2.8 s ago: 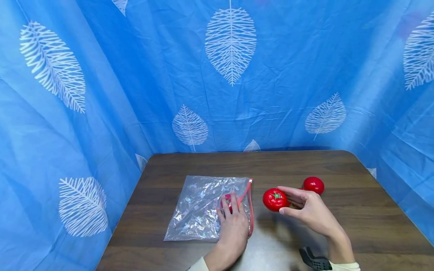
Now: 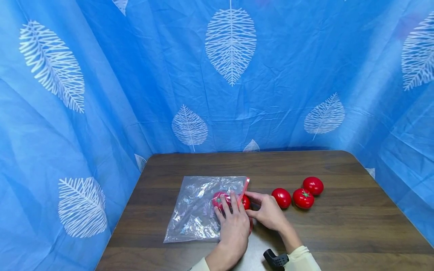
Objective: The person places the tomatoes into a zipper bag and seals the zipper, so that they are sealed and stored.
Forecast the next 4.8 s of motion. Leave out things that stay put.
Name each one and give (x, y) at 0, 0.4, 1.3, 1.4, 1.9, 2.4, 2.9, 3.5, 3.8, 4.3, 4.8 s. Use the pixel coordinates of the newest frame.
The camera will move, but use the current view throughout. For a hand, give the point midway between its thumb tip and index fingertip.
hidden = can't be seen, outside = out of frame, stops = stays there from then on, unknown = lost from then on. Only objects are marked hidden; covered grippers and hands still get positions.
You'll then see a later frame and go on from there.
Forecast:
red tomato: (220, 201) (220, 200) (213, 198) (213, 198) (209, 197) stops
red tomato: (241, 202) (241, 202) (230, 203) (230, 203) (224, 205) stops
right hand: (245, 202) (248, 203) (241, 203) (241, 203) (236, 206) (246, 202) (274, 192) (318, 187) (333, 187) (342, 185) (335, 184)

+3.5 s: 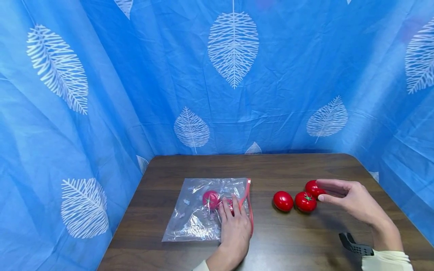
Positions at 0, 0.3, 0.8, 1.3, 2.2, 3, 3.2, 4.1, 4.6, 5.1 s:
red tomato: (315, 189) (315, 189) (315, 189) (315, 189) (315, 189) (322, 184) (320, 183) (290, 195) (275, 200) (268, 202)
right hand: (321, 190) (336, 190) (345, 188) (338, 188) (323, 187) (330, 184) (329, 184) (296, 194) (281, 199) (274, 203)

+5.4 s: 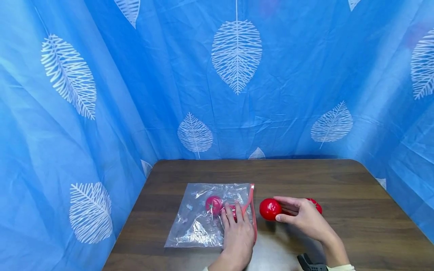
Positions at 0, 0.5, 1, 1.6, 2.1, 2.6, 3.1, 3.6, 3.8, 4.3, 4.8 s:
red tomato: (214, 205) (214, 205) (214, 205) (214, 205) (211, 204) (209, 204) (206, 202) (202, 201) stops
red tomato: (231, 212) (231, 212) (231, 212) (231, 212) (226, 213) (226, 213) (221, 212) (215, 211) stops
red tomato: (270, 209) (266, 212) (259, 215) (251, 216) (246, 215) (247, 217) (238, 215) (234, 215) stops
left hand: (248, 230) (247, 226) (248, 225) (250, 223) (249, 220) (251, 224) (250, 221) (248, 220) (248, 220) (246, 222) (248, 225)
right hand: (276, 209) (271, 211) (264, 214) (254, 216) (250, 216) (254, 218) (246, 218) (246, 216) (254, 213) (286, 204) (323, 201)

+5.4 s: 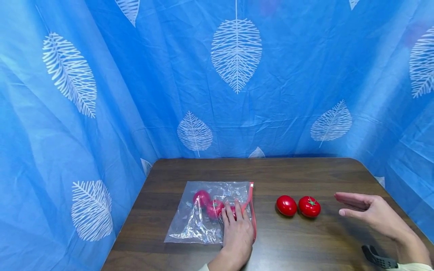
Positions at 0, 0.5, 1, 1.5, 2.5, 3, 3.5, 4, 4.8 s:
red tomato: (309, 207) (309, 207) (309, 207) (309, 207) (313, 209) (303, 206) (281, 206) (266, 209) (255, 213)
right hand: (340, 203) (334, 206) (323, 206) (316, 206) (321, 209) (309, 205) (286, 205) (271, 209) (258, 214)

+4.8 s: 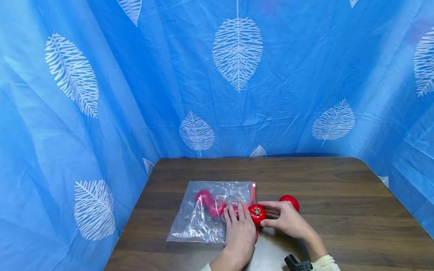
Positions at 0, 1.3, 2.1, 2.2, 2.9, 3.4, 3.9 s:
red tomato: (256, 214) (249, 203) (242, 199) (241, 199) (234, 197) stops
right hand: (260, 214) (254, 204) (251, 201) (250, 200) (250, 201) (262, 201) (285, 200)

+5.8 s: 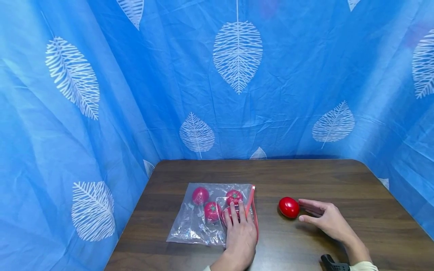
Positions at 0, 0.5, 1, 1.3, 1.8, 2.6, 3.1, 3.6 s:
red tomato: (289, 207) (289, 207) (289, 207) (289, 207) (291, 207) (285, 208) (267, 208) (255, 207)
right hand: (300, 209) (297, 208) (295, 208) (295, 208) (298, 209) (292, 209) (273, 207) (261, 207)

